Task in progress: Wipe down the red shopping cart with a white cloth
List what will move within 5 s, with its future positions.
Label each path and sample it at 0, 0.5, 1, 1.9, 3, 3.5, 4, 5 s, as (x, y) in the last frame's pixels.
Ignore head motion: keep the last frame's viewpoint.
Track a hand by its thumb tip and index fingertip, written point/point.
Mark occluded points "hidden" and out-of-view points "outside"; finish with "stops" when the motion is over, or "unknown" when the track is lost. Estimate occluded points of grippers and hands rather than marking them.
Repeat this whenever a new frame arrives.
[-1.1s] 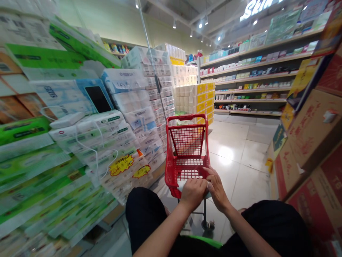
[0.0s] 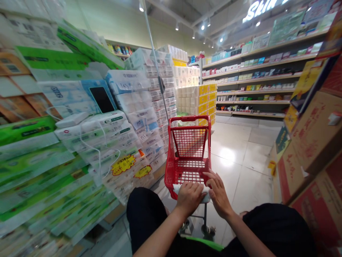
red shopping cart: (189, 163) (188, 162) (199, 158) (205, 157) (199, 160) (201, 161) (204, 158) (213, 157)
white cloth: (191, 191) (179, 191) (179, 179) (181, 178) (192, 161) (159, 167) (166, 169) (183, 171)
left hand: (206, 193)/(203, 188) (188, 193)/(187, 190) (182, 178)/(183, 181) (186, 177)/(183, 178) (213, 158)/(211, 153) (171, 165)/(172, 162) (174, 168)/(173, 169) (190, 175)/(191, 171)
right hand: (209, 189)/(206, 188) (204, 168)/(200, 163) (202, 172)/(204, 165) (203, 168)/(203, 164) (214, 158)/(213, 151) (220, 157)/(220, 150) (211, 157)/(211, 151) (214, 166)/(216, 173)

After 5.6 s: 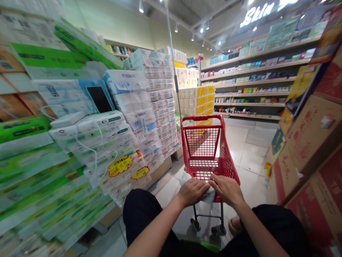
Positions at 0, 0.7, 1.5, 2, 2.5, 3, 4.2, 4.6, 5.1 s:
red shopping cart: (206, 160) (198, 160) (195, 159) (193, 160) (193, 161) (193, 161) (196, 158) stops
white cloth: (196, 186) (184, 170) (192, 169) (169, 151) (188, 167) (162, 150) (203, 178) (212, 183) (221, 175)
left hand: (209, 197)/(210, 187) (186, 171)/(189, 168) (212, 186)/(210, 178) (177, 156)/(178, 153) (209, 176)/(205, 168) (174, 158)/(177, 153) (219, 180)/(220, 171) (212, 165)/(212, 162) (206, 170)/(206, 162)
right hand: (210, 181)/(212, 181) (211, 177)/(212, 181) (208, 180)/(207, 175) (210, 180)/(212, 174) (218, 179)/(221, 179) (221, 181)/(225, 182) (222, 183)/(219, 170) (218, 183)/(214, 171) (224, 174)/(222, 170)

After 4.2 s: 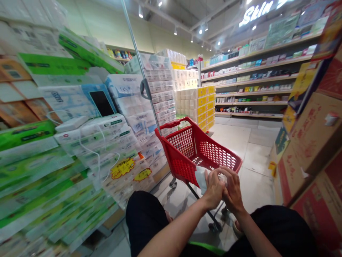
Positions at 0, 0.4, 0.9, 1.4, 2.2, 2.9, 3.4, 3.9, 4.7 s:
red shopping cart: (197, 158) (198, 158) (198, 160) (198, 160) (194, 160) (189, 160) (187, 159) (188, 161) (192, 162)
white cloth: (204, 178) (214, 184) (222, 176) (217, 179) (227, 176) (222, 167) (202, 187) (220, 160) (208, 174)
left hand: (220, 180)/(221, 171) (213, 166)/(213, 162) (207, 170)/(207, 163) (202, 169)/(204, 168) (202, 175)/(195, 169) (188, 172)/(183, 170) (186, 169)/(184, 170) (188, 171)/(188, 170) (208, 184)/(201, 185)
right hand: (224, 184)/(220, 170) (219, 183)/(215, 172) (225, 175)/(223, 170) (221, 179)/(217, 175) (230, 178)/(227, 174) (226, 170)/(223, 165) (207, 190)/(205, 184) (224, 161)/(223, 157) (213, 179)/(208, 170)

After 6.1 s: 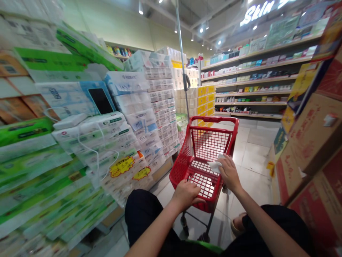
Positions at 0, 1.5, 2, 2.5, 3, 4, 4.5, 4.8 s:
red shopping cart: (204, 163) (195, 156) (197, 155) (196, 155) (197, 156) (196, 156) (202, 158) (200, 158)
white cloth: (217, 165) (210, 172) (206, 176) (206, 175) (205, 182) (188, 175) (215, 192) (194, 173)
left hand: (206, 203)/(196, 195) (194, 179)/(193, 175) (207, 188)/(202, 168) (196, 171)/(194, 158) (197, 173)/(197, 163) (190, 176)/(191, 174) (221, 200)/(221, 190) (196, 172)/(199, 168)
right hand: (220, 166)/(215, 162) (213, 175)/(209, 166) (203, 178)/(200, 169) (216, 174)/(215, 164) (215, 177)/(210, 172) (220, 176)/(214, 170) (230, 180)/(223, 173) (228, 179)/(222, 175)

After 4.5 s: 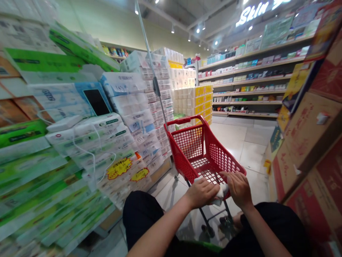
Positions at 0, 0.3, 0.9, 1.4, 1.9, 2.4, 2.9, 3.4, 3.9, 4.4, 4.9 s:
red shopping cart: (200, 158) (198, 158) (193, 159) (192, 159) (194, 161) (192, 160) (194, 157) stops
white cloth: (214, 191) (193, 173) (204, 179) (182, 163) (189, 169) (182, 162) (193, 169) (180, 157) (189, 176) (212, 178) (214, 174)
left hand: (219, 199)/(220, 190) (194, 172)/(198, 168) (213, 188)/(218, 183) (198, 174)/(191, 164) (200, 174)/(202, 171) (194, 166)/(195, 166) (206, 178)/(205, 175) (187, 164)/(189, 165) (207, 185)/(202, 171) (192, 170)/(188, 159) (207, 186)/(199, 163)
right hand: (228, 179)/(221, 173) (227, 178)/(220, 175) (217, 175)/(212, 166) (210, 181)/(209, 171) (224, 184)/(222, 184) (215, 180)/(214, 183) (206, 179)/(206, 173) (211, 178)/(216, 176) (207, 180)/(204, 176) (198, 178)/(195, 166) (205, 178)/(205, 172)

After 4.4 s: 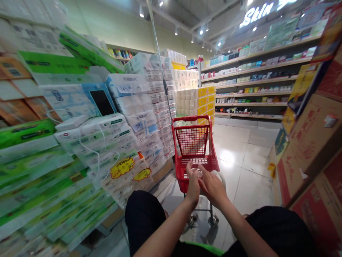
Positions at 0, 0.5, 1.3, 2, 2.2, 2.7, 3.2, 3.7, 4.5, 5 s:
red shopping cart: (195, 158) (195, 157) (194, 158) (200, 161) (203, 161) (211, 161) (209, 159) stops
white cloth: (215, 179) (217, 176) (210, 178) (203, 175) (195, 187) (233, 156) (224, 158) (206, 170) (197, 185) (213, 180)
left hand: (194, 171)/(190, 160) (210, 187)/(202, 164) (194, 174)/(192, 177) (180, 168)/(181, 170) (177, 167)/(178, 169) (181, 166)/(181, 170) (199, 194)/(192, 187) (196, 186)/(188, 186) (196, 188)/(196, 174) (192, 180)/(187, 175)
right hand: (200, 179)/(198, 168) (207, 179)/(208, 173) (210, 178)/(208, 177) (201, 172)/(203, 176) (191, 187)/(193, 188) (235, 156)/(232, 150) (221, 157)/(220, 157) (209, 168)/(207, 166) (192, 187)/(192, 183) (207, 184)/(207, 179)

